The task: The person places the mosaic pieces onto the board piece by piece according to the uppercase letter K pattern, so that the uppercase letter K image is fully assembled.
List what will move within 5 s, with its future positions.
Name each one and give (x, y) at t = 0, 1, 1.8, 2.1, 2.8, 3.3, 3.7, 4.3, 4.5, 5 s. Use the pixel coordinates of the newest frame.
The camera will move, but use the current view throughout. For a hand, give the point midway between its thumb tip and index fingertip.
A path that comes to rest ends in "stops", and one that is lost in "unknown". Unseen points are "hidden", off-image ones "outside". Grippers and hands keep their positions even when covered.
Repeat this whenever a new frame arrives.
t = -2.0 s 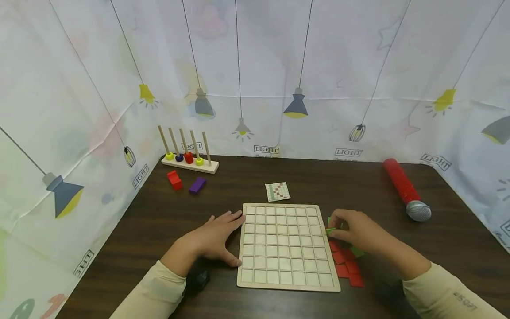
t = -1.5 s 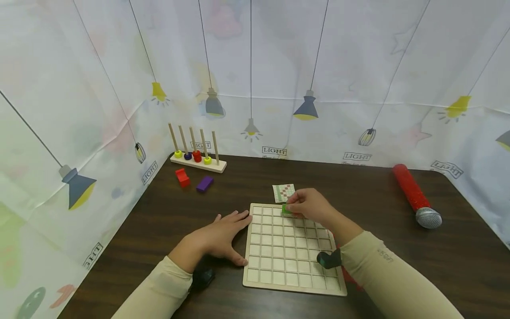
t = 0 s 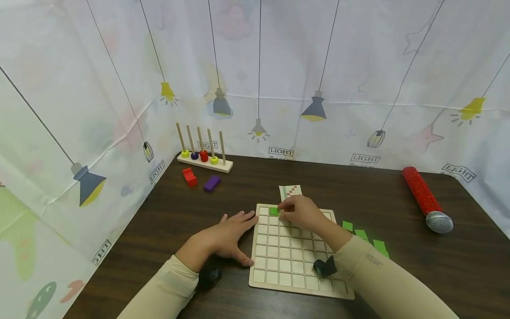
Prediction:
green square mosaic tile: (360, 234) (360, 234) (361, 233) (360, 232) (323, 210) (278, 215) (274, 219) stops
right hand: (288, 210) (362, 228) (366, 230) (366, 231) (329, 206) (288, 211) (284, 214) (283, 216) (295, 212) (330, 208)

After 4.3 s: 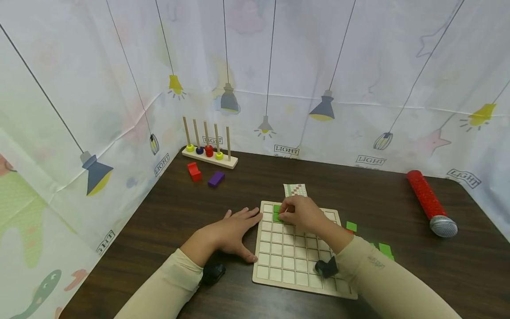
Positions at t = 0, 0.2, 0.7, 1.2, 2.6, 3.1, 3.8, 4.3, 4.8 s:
green square mosaic tile: (351, 227) (351, 227) (351, 226) (350, 225) (341, 207) (287, 220) (277, 227) stops
right hand: (288, 214) (299, 211) (334, 209) (355, 220) (349, 205) (299, 217) (287, 223) (299, 224) (335, 223)

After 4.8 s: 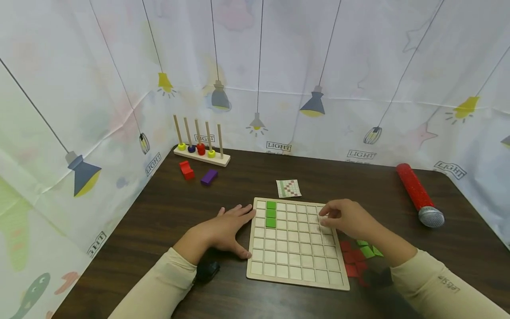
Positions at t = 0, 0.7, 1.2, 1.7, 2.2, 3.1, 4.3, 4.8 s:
green square mosaic tile: (362, 243) (360, 239) (360, 236) (337, 215) (297, 219) (270, 232) stops
right hand: (326, 218) (363, 233) (365, 233) (345, 212) (307, 215) (280, 228) (293, 228) (317, 228)

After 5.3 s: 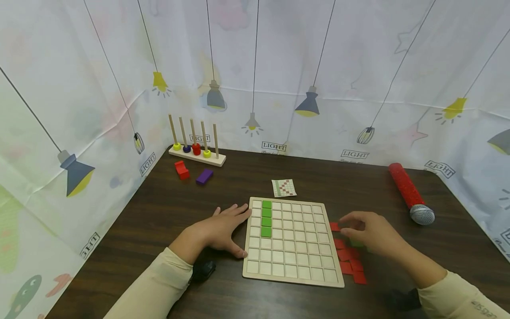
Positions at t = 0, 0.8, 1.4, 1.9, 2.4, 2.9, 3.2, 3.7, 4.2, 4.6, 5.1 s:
green square mosaic tile: (369, 238) (369, 238) (365, 227) (318, 222) (273, 235) (266, 243) stops
right hand: (345, 225) (372, 238) (369, 224) (324, 219) (283, 233) (273, 238) (272, 239) (272, 243) (275, 243) (311, 233) (357, 233)

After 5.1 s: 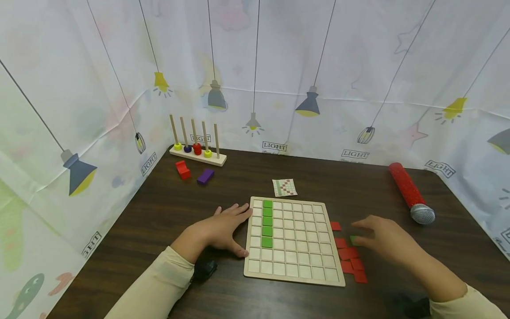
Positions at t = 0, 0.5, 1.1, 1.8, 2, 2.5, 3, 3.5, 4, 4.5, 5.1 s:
green square mosaic tile: (355, 240) (356, 240) (358, 237) (341, 225) (324, 226) (285, 237) (267, 249) (267, 254) stops
right hand: (358, 232) (363, 240) (366, 234) (349, 222) (334, 223) (296, 235) (279, 245) (278, 249) (277, 252) (279, 253) (314, 239)

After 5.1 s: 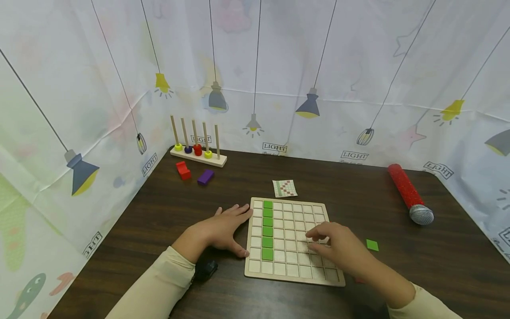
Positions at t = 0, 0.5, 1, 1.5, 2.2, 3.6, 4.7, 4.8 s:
green square mosaic tile: (372, 245) (372, 245) (372, 244) (372, 243) (327, 230) (267, 267) stops
right hand: (314, 239) (358, 235) (375, 241) (376, 242) (334, 228) (274, 265) (344, 220) (344, 221)

